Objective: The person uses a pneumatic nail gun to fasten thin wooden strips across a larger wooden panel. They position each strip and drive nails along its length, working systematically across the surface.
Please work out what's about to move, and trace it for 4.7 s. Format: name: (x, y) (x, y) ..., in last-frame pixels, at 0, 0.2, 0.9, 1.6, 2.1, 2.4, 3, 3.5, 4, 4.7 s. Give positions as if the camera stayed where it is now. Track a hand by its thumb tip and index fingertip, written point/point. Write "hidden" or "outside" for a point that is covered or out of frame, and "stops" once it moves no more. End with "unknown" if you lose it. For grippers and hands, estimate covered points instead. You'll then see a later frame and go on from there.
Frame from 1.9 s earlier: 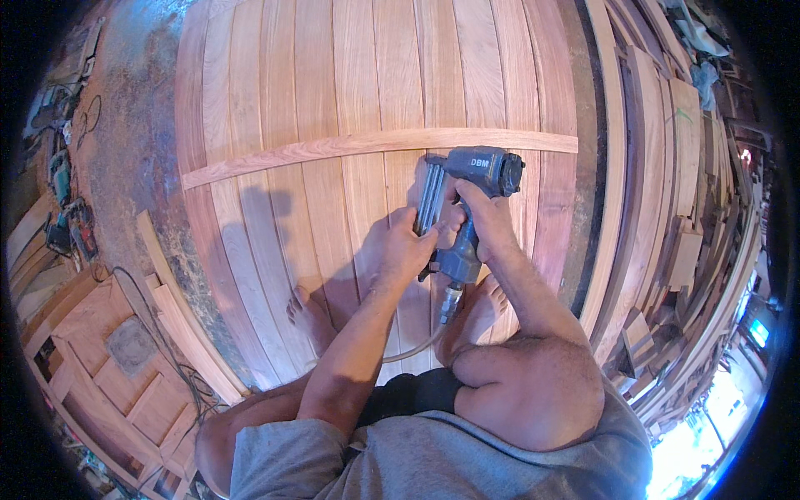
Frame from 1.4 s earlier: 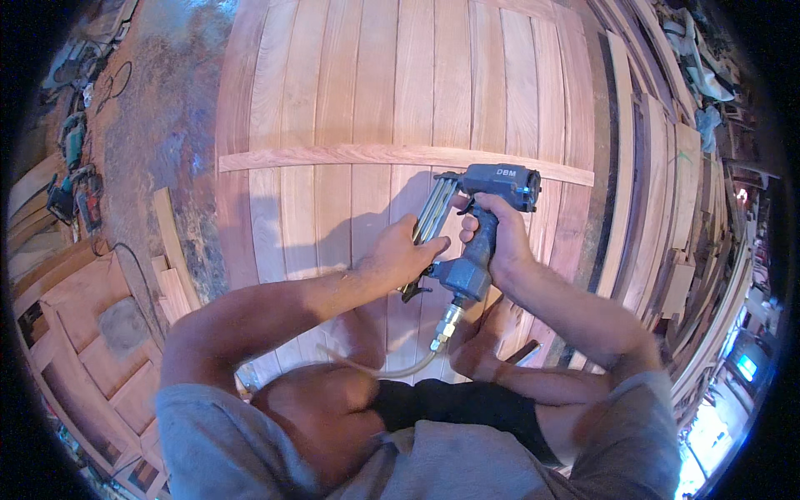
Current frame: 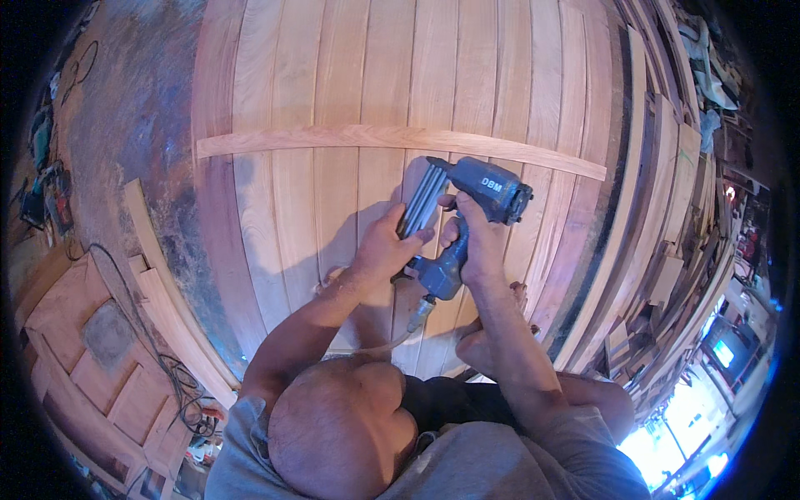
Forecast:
blue pneumatic nail gun: (460, 212) (438, 208) (428, 209) (397, 202) (360, 196) (359, 193) (318, 189) (298, 214) (222, 287) (203, 279)
left hand: (428, 234)/(410, 218) (408, 232)/(392, 214) (400, 231)/(380, 217) (370, 228)/(355, 217) (340, 224)/(327, 210) (343, 222)/(329, 207) (308, 224)/(297, 209) (291, 244)/(279, 229) (219, 304)/(214, 308) (198, 269)/(185, 264)
right hand: (463, 194)/(451, 196) (440, 190)/(426, 198) (423, 192)/(415, 193) (382, 185)/(376, 192) (342, 179)/(336, 191) (338, 179)/(338, 185) (294, 180)/(295, 187) (276, 230)/(280, 225) (418, 231)/(440, 212) (383, 223)/(408, 205)

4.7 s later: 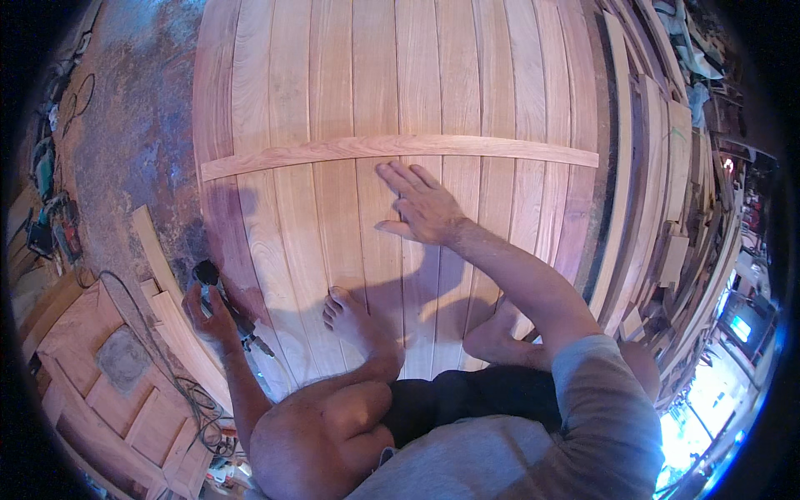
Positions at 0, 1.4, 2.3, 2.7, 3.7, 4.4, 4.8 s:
blue pneumatic nail gun: (215, 297) (222, 317) (212, 278) (227, 349) (300, 413) stops
thin wooden strip: (400, 145) (400, 145) (400, 145) (389, 120) (392, 228) (417, 205) (417, 217)
left hand: (210, 288)/(196, 284) (259, 376)/(229, 368) (239, 279)/(232, 281) (259, 345)/(248, 344) (219, 242)/(213, 234) (207, 240)/(201, 231) (208, 241)/(199, 232)
right hand: (385, 230)/(408, 212) (498, 207)/(508, 189) (497, 331)/(515, 313) (448, 137)/(457, 115) (465, 240)/(465, 228) (450, 237)/(455, 225) (446, 247)/(449, 237)

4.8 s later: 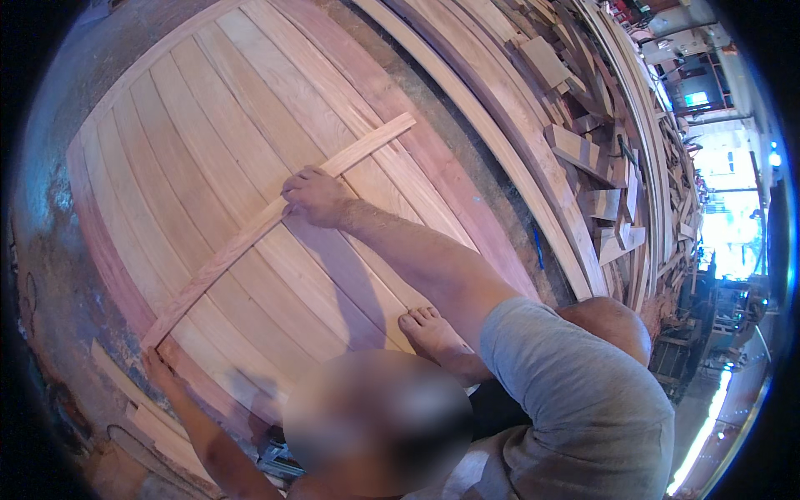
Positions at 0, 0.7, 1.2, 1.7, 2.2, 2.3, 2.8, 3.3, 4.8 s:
blue pneumatic nail gun: (278, 455) (278, 455) (278, 455) (278, 455) (278, 455) (278, 455) (278, 455) (279, 461) (158, 398)
thin wooden strip: (272, 214) (257, 231) (261, 231) (273, 222) (273, 222) (272, 223) (268, 233) stops
left hand: (148, 345)/(144, 347) (160, 342)/(156, 342) (164, 345)/(160, 345) (162, 352)/(157, 351) (159, 351)/(155, 351) (159, 352)/(155, 352) (255, 444)/(236, 452) (306, 446)/(285, 459) (178, 377)/(181, 377)
right hand: (295, 211)/(290, 201) (313, 198)/(305, 187) (316, 197)/(311, 189) (303, 209)/(302, 202) (306, 209)/(300, 200) (308, 208)/(300, 199) (266, 235)/(280, 210) (249, 246)/(259, 224) (252, 247)/(263, 224)

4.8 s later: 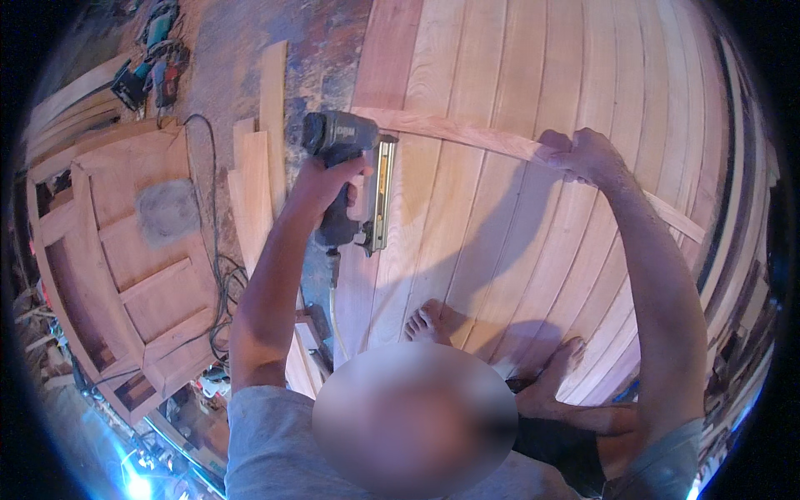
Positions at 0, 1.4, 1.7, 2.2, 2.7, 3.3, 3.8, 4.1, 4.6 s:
blue pneumatic nail gun: (350, 169) (437, 180) (437, 181) (441, 191) (481, 193) (490, 198) (532, 218) (536, 218) (571, 229)
left hand: (363, 161)/(361, 162) (447, 182)/(448, 184) (448, 183)/(447, 186) (459, 191)/(456, 192) (495, 195)/(491, 199) (503, 198)/(495, 205) (532, 201)/(531, 203) (534, 197)/(531, 199) (570, 215)/(565, 214)
right hand: (554, 162)/(574, 158) (546, 159)/(573, 151) (551, 154)/(573, 152) (545, 160)/(576, 153) (547, 159)/(573, 151) (550, 149)/(566, 149) (524, 235)/(537, 229) (524, 231)/(536, 228) (551, 240)/(563, 243)

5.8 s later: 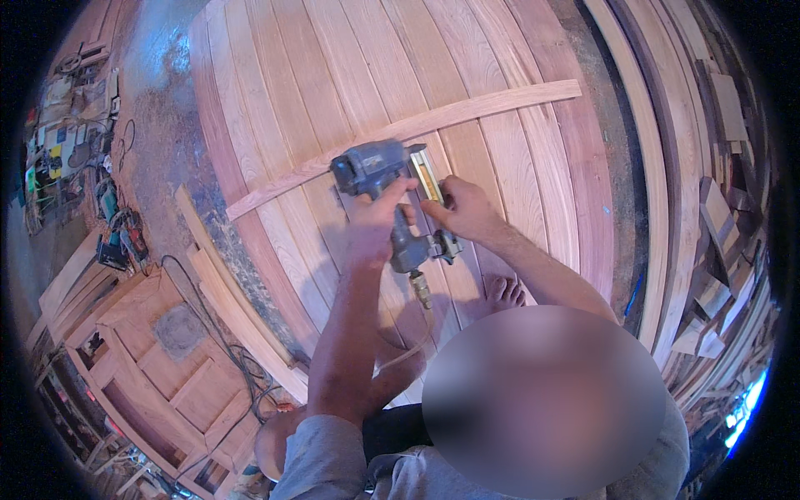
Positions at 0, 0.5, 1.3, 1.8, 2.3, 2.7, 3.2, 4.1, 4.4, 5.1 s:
blue pneumatic nail gun: (395, 195) (410, 185) (440, 172) (443, 168) (448, 168) (484, 155) (502, 153) (598, 137) (590, 138) (581, 146)
left hand: (401, 178)/(403, 178) (417, 167)/(417, 164) (454, 158)/(451, 155) (461, 151)/(455, 149) (468, 153)/(467, 154) (504, 138)/(500, 138) (517, 147)/(516, 153) (568, 172)/(546, 150) (560, 171)/(540, 149) (545, 176)/(530, 155)
right hand: (424, 205)/(443, 197) (440, 196)/(459, 190) (469, 186)/(487, 185) (474, 182)/(492, 183) (480, 183)/(497, 183) (510, 170)/(523, 173) (539, 152)/(535, 162) (601, 134)/(597, 130) (589, 132)/(587, 131) (579, 140)/(573, 136)

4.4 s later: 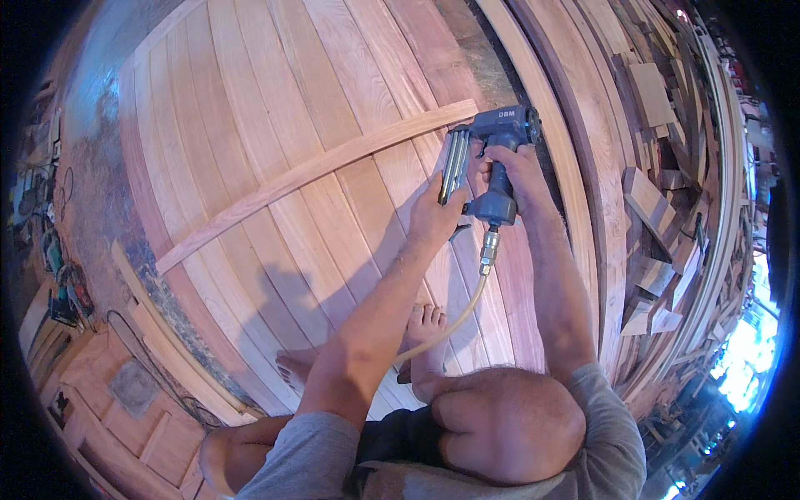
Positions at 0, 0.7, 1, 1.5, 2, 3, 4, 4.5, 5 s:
blue pneumatic nail gun: (490, 155) (479, 165) (456, 167) (479, 184) (461, 193) (370, 254) hidden hidden (133, 425)
left hand: (462, 193)/(442, 173) (445, 201)/(431, 182) (432, 209)/(420, 191) (441, 249)/(420, 207) (420, 256)/(380, 231) (142, 464)/(134, 469) (146, 499)/outside (145, 499)/outside (150, 465)/(141, 466)
right hand: (485, 151)/(484, 149) (474, 160)/(469, 157) (453, 166)/(447, 158) (476, 176)/(470, 165) (469, 190)/(455, 171) (352, 132)/(375, 118) unknown

